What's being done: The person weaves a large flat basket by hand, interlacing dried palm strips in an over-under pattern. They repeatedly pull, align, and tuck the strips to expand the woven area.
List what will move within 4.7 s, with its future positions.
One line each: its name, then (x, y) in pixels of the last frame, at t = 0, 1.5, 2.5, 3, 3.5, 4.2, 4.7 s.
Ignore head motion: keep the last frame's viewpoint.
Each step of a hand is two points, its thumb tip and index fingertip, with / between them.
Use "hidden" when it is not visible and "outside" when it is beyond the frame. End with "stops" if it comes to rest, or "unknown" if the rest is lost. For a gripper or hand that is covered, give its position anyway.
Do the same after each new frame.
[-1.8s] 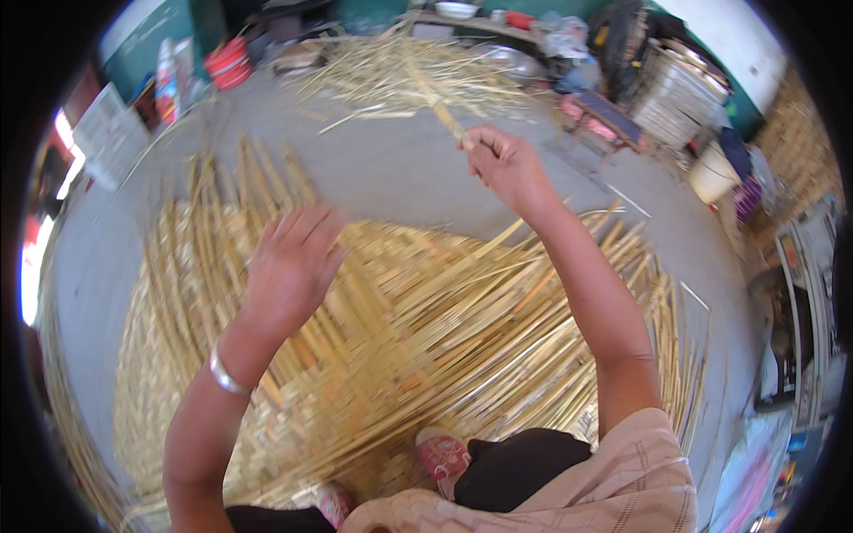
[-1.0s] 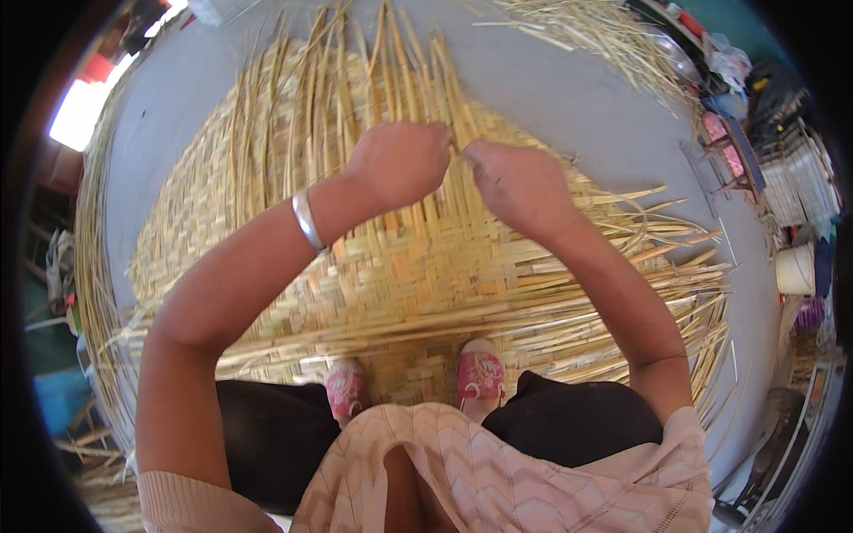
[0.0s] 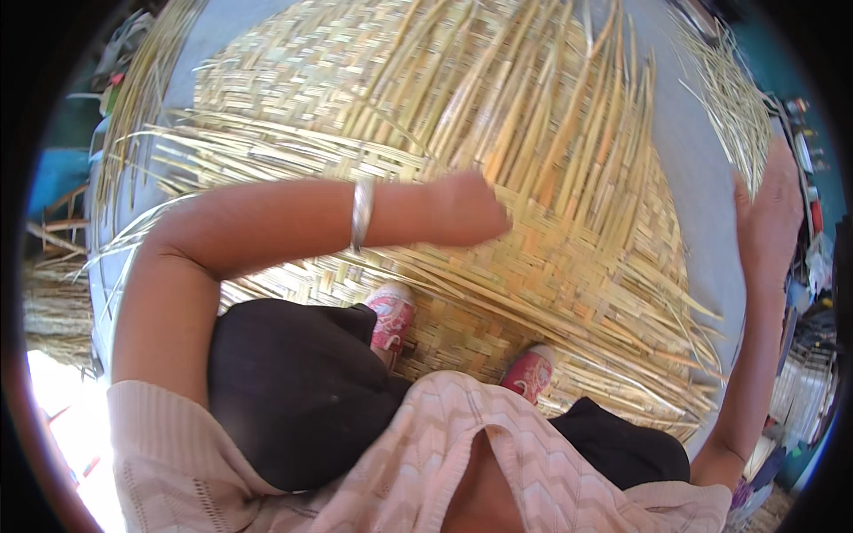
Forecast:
short dried palm strip: hidden (326, 126) (468, 133) (442, 152) (354, 146) (321, 142) (318, 136)
left hand: (479, 227)/(476, 225) (394, 170)/(396, 175) (458, 134)/(448, 134) (430, 133)/(434, 131) (389, 164)/(393, 160) (346, 149)/(344, 147) (333, 138)/(332, 142)
right hand: (744, 173)/(768, 137) (420, 205)/(423, 212) (462, 179)/(462, 179) (455, 175)/(458, 177) (452, 184)/(452, 179) (405, 157)/(402, 151) (399, 156)/(403, 154)

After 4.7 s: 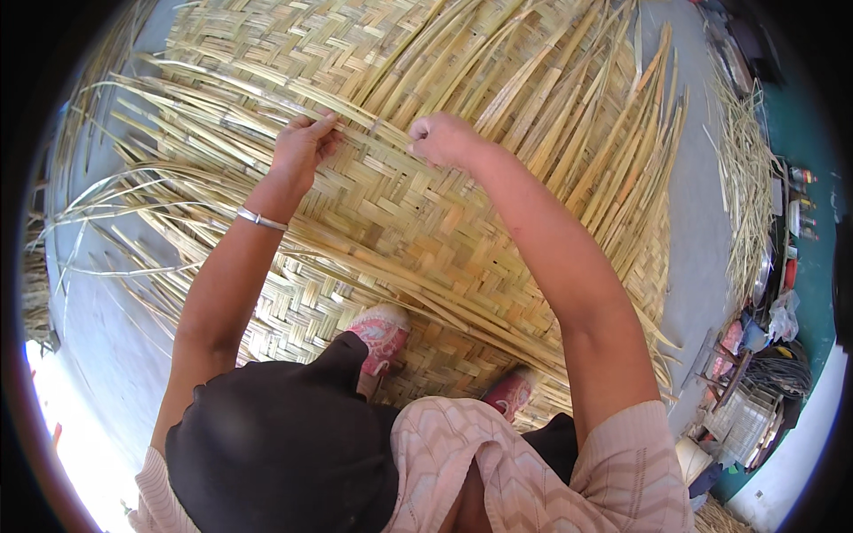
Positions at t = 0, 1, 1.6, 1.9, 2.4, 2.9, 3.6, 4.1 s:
short dried palm strip: (313, 109) (307, 86) (410, 56) (411, 52) (484, 68) (481, 63) (484, 76) (473, 77)
left hand: (332, 114)/(330, 119) (291, 65)/(304, 70) (398, 54)/(381, 66) (386, 81)/(368, 86) (395, 80)/(375, 83) (376, 60)/(381, 67) (439, 97)/(426, 98) (426, 100)/(441, 91)
right hand: (410, 151)/(413, 147) (407, 159)/(416, 157) (418, 155)/(421, 157) (423, 152)/(425, 156) (431, 157)/(438, 165) (426, 151)/(433, 157) (429, 153)/(434, 162) (423, 148)/(429, 158)

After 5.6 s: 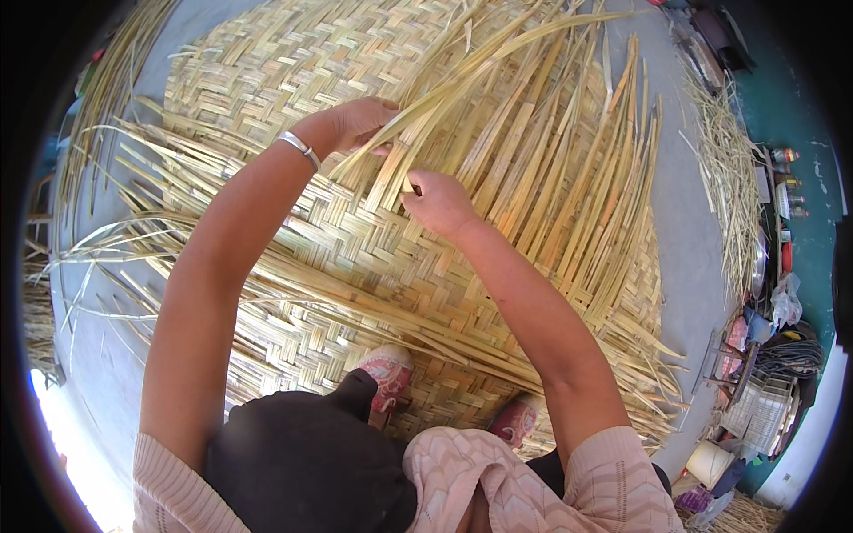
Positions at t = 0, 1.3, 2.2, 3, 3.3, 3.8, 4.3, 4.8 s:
short dried palm strip: (397, 153) (318, 98) (284, 129) (299, 146) (293, 147) (290, 152) stops
left hand: (413, 116)/(412, 123) (295, 110)/(266, 95) (326, 155)/(324, 151) (321, 163)/(319, 158) (320, 163)/(322, 158) (321, 167)/(325, 161) (350, 200)/(355, 192) (354, 198)/(357, 192)
right hand: (407, 199)/(412, 196) (403, 202)/(408, 197) (402, 195)/(403, 191) (403, 192)/(400, 194) (407, 198)/(407, 190) (411, 224)/(406, 200) (407, 227)/(404, 206) (394, 164)/(404, 158)

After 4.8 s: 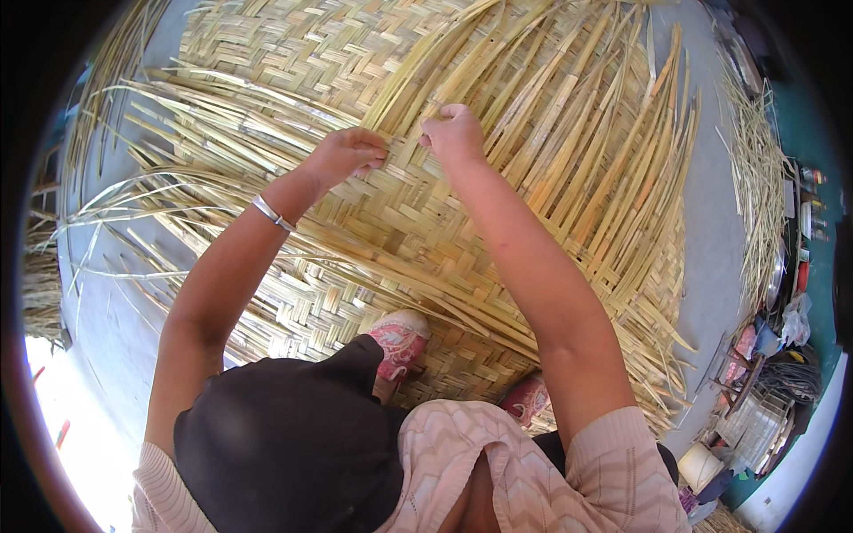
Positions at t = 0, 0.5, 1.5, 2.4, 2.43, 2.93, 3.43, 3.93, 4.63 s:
short dried palm strip: (313, 109) (318, 115) (314, 110) (306, 104) (306, 102) (293, 72) (262, 87) hidden hidden
left hand: (381, 153)/(385, 147) (394, 167)/(379, 153) (395, 162)/(381, 150) (339, 115)/(340, 111) (339, 116)/(341, 112) (346, 102)/(347, 100) (342, 123)/(358, 102) (364, 175)/(374, 142) (439, 283)/(423, 278)
right hand: (426, 121)/(436, 116) (400, 128)/(407, 123) (436, 127)/(438, 115) (437, 191)/(438, 160) (437, 191)/(438, 160) (431, 196)/(436, 165) (412, 208)/(430, 170) (523, 263)/(512, 237) (564, 363)/(546, 362)

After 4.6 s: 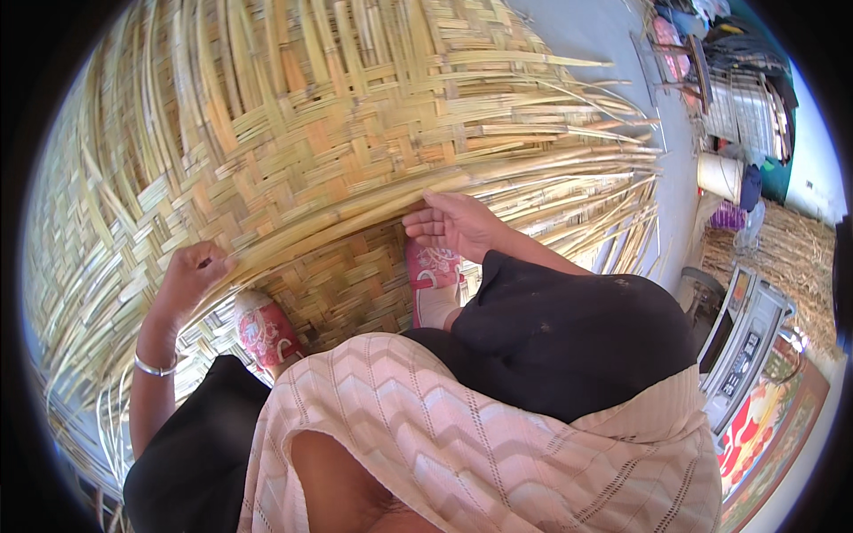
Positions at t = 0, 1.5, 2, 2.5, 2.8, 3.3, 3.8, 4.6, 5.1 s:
long dried palm strip: (386, 203) (231, 111) hidden hidden outside hidden outside (202, 139) (154, 188)
left hand: (231, 262)/(223, 271) (159, 54)/(189, 63) unknown
right hand: (428, 193)/(414, 207) (367, 160)/(371, 152) outside unknown

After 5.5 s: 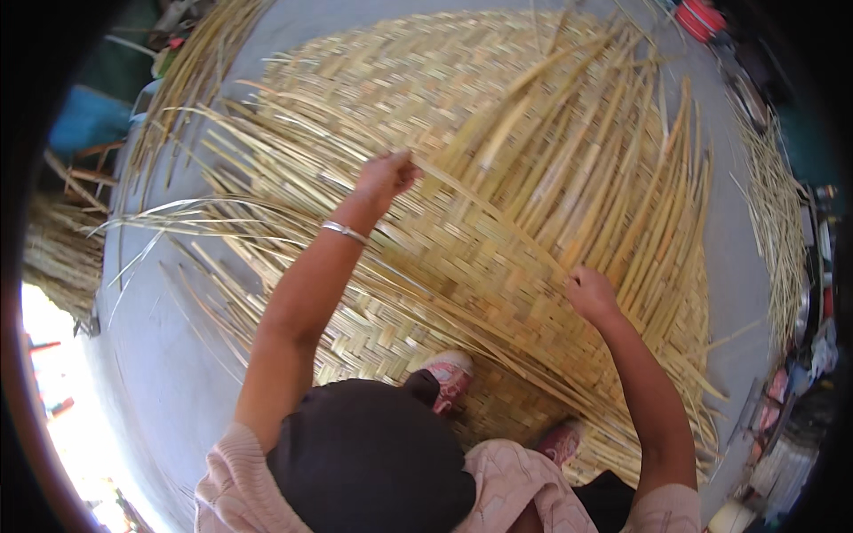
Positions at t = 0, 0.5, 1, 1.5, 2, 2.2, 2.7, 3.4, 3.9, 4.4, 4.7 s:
long dried palm strip: (500, 220) (536, 218) (503, 210) (487, 197) (483, 158) (479, 158) (478, 154) (480, 143) (481, 168) (480, 199) (481, 197)
left hand: (408, 150)/(408, 156) (414, 119)/(420, 126) (392, 134)/(394, 139) (466, 173)/(450, 158) (444, 133)/(441, 136) (447, 137)/(448, 146) (463, 140)/(464, 146) (476, 137)/(482, 145) (451, 153)/(448, 155) (445, 179)/(450, 161) (463, 184)/(443, 167)
right hand: (569, 281)/(574, 287) (614, 248)/(611, 256) (567, 254)/(566, 256) (517, 226)/(521, 229) (528, 173)/(535, 164) (517, 161)/(528, 160) (522, 142)/(512, 142) (521, 117)/(499, 125) (531, 192)/(524, 195) (518, 225)/(518, 230) (521, 221)/(520, 232)

